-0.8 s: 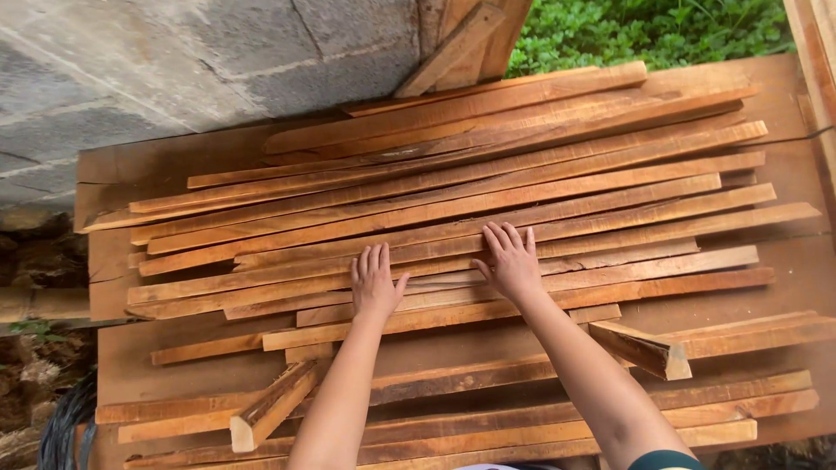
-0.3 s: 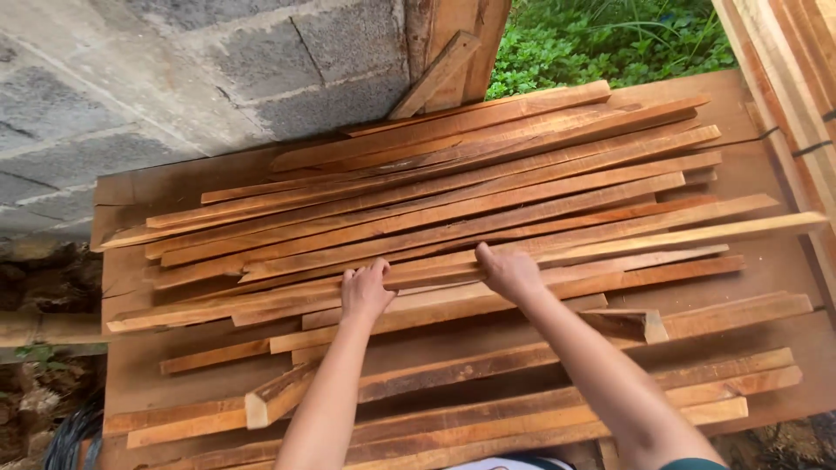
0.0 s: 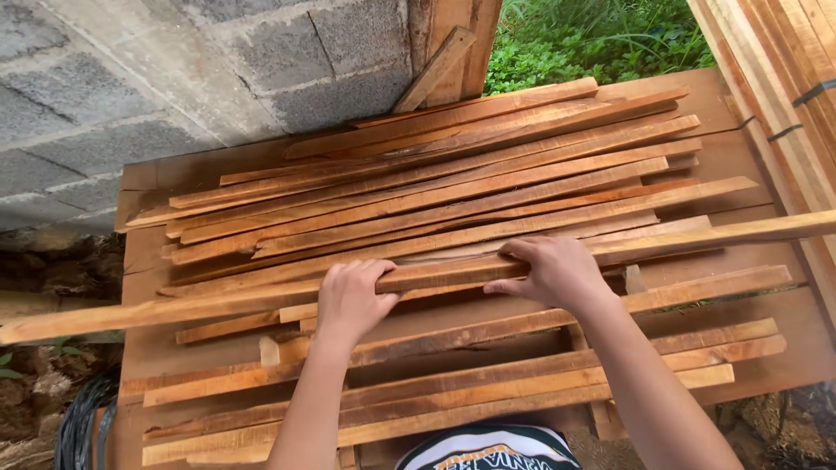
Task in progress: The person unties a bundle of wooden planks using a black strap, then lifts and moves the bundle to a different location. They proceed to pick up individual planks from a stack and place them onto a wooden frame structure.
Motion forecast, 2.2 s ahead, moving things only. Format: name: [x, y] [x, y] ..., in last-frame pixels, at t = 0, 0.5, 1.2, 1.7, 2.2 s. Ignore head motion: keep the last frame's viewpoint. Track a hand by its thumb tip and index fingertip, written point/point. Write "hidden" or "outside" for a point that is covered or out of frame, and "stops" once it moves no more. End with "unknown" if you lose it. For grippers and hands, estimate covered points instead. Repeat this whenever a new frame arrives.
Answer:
long narrow wooden plank: [447, 273] [478, 400] [485, 413] [487, 403] [478, 410]
left hand: [393, 299]/[392, 270] [430, 424]/[422, 402] [426, 435]/[427, 410] stops
right hand: [498, 286]/[507, 256] [499, 414]/[510, 382] [507, 424]/[506, 399] [512, 422]/[513, 395] [501, 423]/[496, 399]

